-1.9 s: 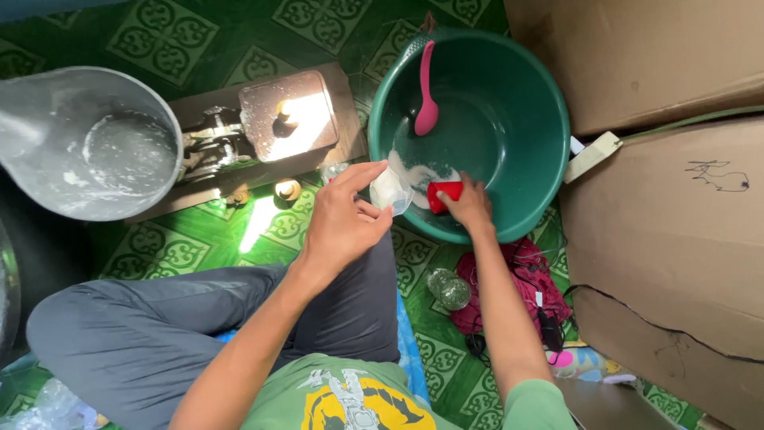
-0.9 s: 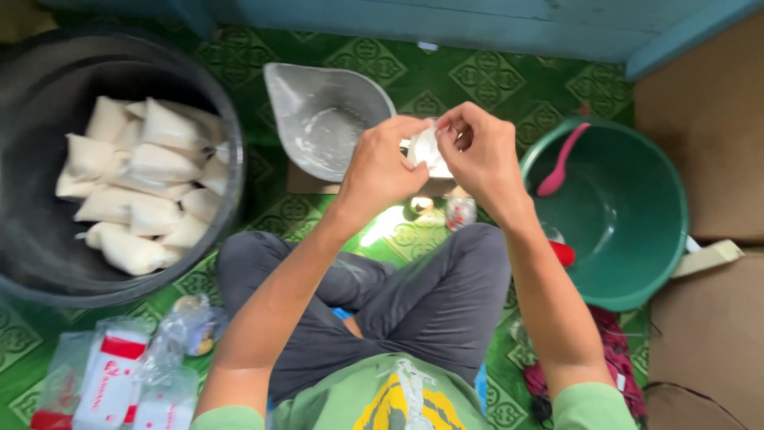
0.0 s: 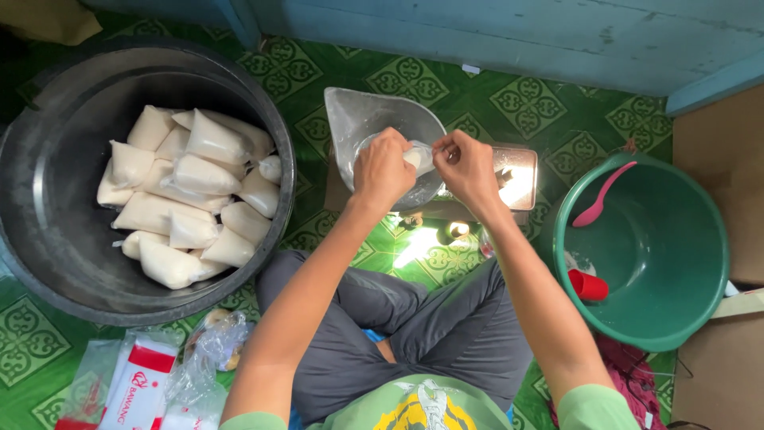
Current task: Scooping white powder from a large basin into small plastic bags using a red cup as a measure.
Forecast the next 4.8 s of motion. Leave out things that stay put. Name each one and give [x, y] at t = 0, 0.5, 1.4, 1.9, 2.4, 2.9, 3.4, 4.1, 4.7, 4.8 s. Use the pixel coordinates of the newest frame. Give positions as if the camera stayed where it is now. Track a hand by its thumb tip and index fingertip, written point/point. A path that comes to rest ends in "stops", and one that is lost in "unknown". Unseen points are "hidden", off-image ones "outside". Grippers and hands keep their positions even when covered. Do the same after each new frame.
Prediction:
small clear plastic bag of white powder: [417, 158] [434, 169] [422, 164] [424, 165] [423, 166] [432, 164] stops
pink plastic spoon: [600, 197] [600, 197] [600, 197] [600, 197] [600, 197] [600, 197] [600, 197] [600, 197] [624, 188] [644, 206]
left hand: [399, 162]/[407, 149] [423, 176]/[428, 160] [417, 185]/[424, 181] [419, 190]/[426, 172] [428, 216]/[427, 196] [477, 268]/[486, 252] [538, 338]/[547, 324] [584, 283]/[583, 274] [591, 272]/[590, 276] [590, 271]/[589, 274]
right hand: [441, 157]/[437, 151] [451, 166]/[452, 163] [439, 159]/[437, 152] [449, 160]/[451, 153] [460, 186]/[454, 173] [528, 226]/[530, 214] [605, 267]/[604, 255] [612, 242]/[624, 235] [618, 197]/[621, 194] [640, 207]/[639, 203]

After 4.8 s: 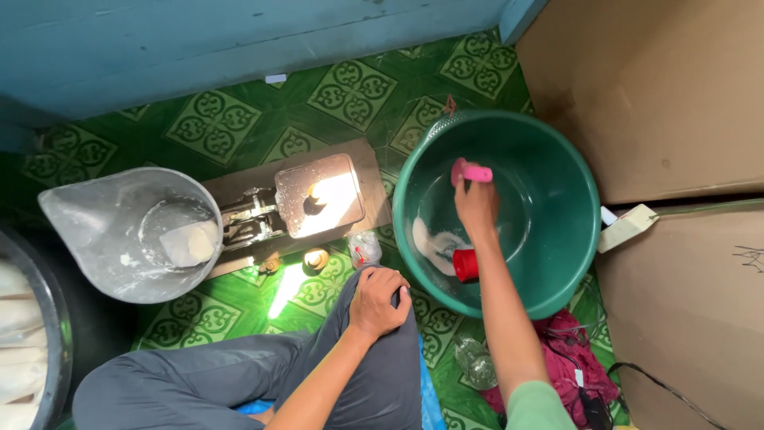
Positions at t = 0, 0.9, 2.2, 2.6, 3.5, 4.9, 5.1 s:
pink plastic spoon: [469, 173] [465, 195] [463, 208] [468, 217] [445, 229] [454, 245] [443, 234]
large green plastic basin: [497, 215] [497, 215] [505, 228] [499, 224] [504, 231] [506, 225] [507, 224]
left hand: [404, 287]/[405, 290] [402, 282]/[403, 288] [420, 299]/[407, 245] [421, 301]/[406, 251] stops
right hand: [459, 180]/[461, 173] [462, 209]/[457, 195] [454, 228]/[452, 219] [464, 228]/[465, 220] [454, 244]/[446, 232] [460, 256]/[458, 244] [459, 245]/[442, 232]

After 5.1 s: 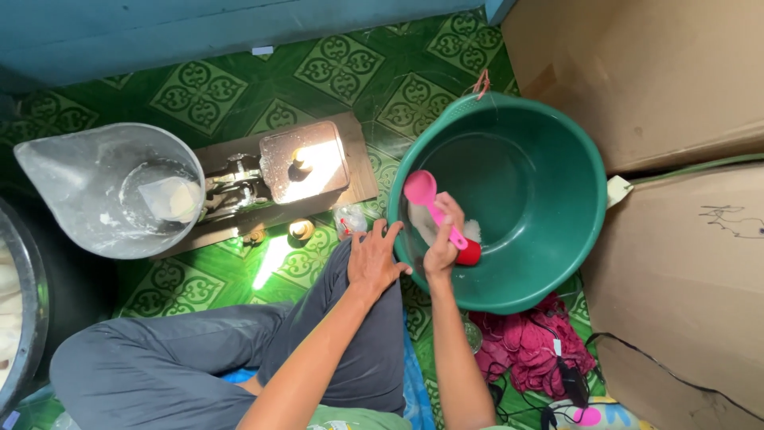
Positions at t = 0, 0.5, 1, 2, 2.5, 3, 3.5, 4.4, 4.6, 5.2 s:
red plastic cup: [466, 252] [466, 252] [466, 252] [466, 252] [466, 252] [466, 252] [466, 252] [450, 242] [455, 236] [451, 182]
pink plastic spoon: [432, 207] [452, 208] [463, 191] [346, 161] [227, 235] [252, 243] [222, 245] [232, 246] stops
large green plastic basin: [497, 203] [497, 202] [496, 201] [487, 199] [473, 193] [469, 189] [471, 195] [488, 195] stops
left hand: [408, 272]/[399, 227] [409, 273]/[398, 227] [409, 273]/[399, 228] [406, 272]/[398, 226] [404, 256]/[397, 232] [406, 228]/[406, 214] [410, 241]/[404, 223] [407, 270]/[399, 225] stops
right hand: [448, 215]/[432, 204] [444, 194]/[424, 178] [432, 197]/[424, 170] [411, 147]/[365, 143] [262, 236]/[263, 230] [284, 239]/[284, 229] [258, 234]/[267, 219] [444, 241]/[473, 237] [442, 247]/[473, 221] [438, 206]/[474, 177]

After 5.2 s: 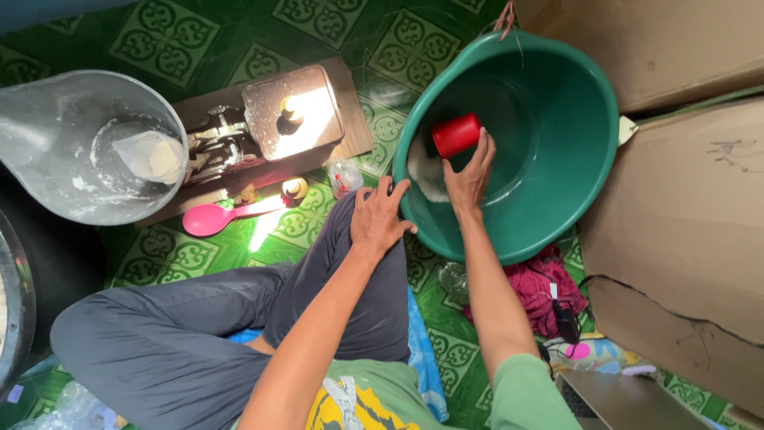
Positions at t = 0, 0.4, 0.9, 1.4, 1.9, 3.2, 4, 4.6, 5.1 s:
red plastic cup: [457, 135] [448, 122] [464, 145] [492, 145] [493, 142] [489, 145] [495, 221] [484, 222] [455, 223]
right hand: [443, 162]/[482, 128] [433, 150]/[470, 117] [461, 171]/[486, 135] [474, 167]/[510, 142] [474, 163]/[512, 141] [466, 167]/[513, 139] [476, 232]/[499, 211] [464, 227]/[488, 211] [444, 224]/[466, 211]

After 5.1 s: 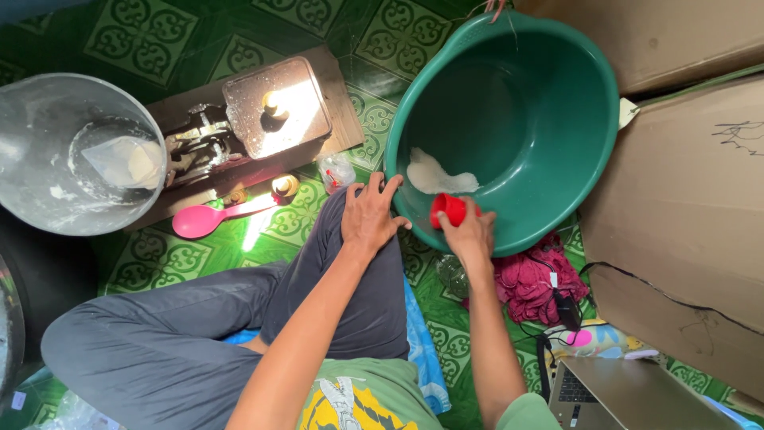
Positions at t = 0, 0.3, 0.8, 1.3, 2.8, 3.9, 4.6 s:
red plastic cup: [450, 210] [446, 201] [436, 201] [437, 175] [428, 165] [439, 180] [466, 181]
large green plastic basin: [501, 134] [506, 135] [507, 142] [505, 144] [504, 138] [503, 133] [482, 127]
left hand: [407, 228]/[398, 182] [408, 228]/[399, 181] [408, 227]/[401, 163] [407, 228]/[397, 159] [408, 229]/[402, 160] [409, 227]/[399, 160] [413, 229]/[393, 166]
right hand: [439, 212]/[461, 198] [440, 199]/[461, 189] [428, 197]/[450, 191] [448, 166]/[456, 172] [439, 189]/[426, 157] [430, 188]/[455, 166] [468, 189]/[483, 167]

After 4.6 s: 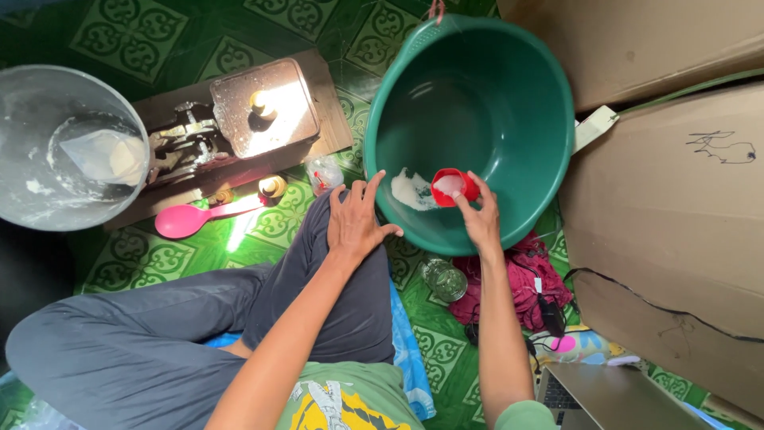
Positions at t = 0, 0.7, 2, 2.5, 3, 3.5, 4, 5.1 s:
red plastic cup: [454, 188] [459, 180] [103, 167] [68, 160] [55, 158] [41, 158] [35, 160] [68, 157]
large green plastic basin: [469, 135] [454, 138] [416, 145] stops
left hand: [400, 234]/[382, 171] [399, 217]/[368, 159] [139, 408]/[112, 401] [134, 399]/[111, 396] [133, 399]/[110, 396] [136, 398]/[114, 394] stops
right hand: [455, 195]/[470, 174] [471, 181]/[473, 162] [113, 191]/[87, 124] [85, 187]/[42, 124] [83, 189]/[27, 127] [74, 192]/[9, 130] [72, 194]/outside [90, 185]/[41, 125]

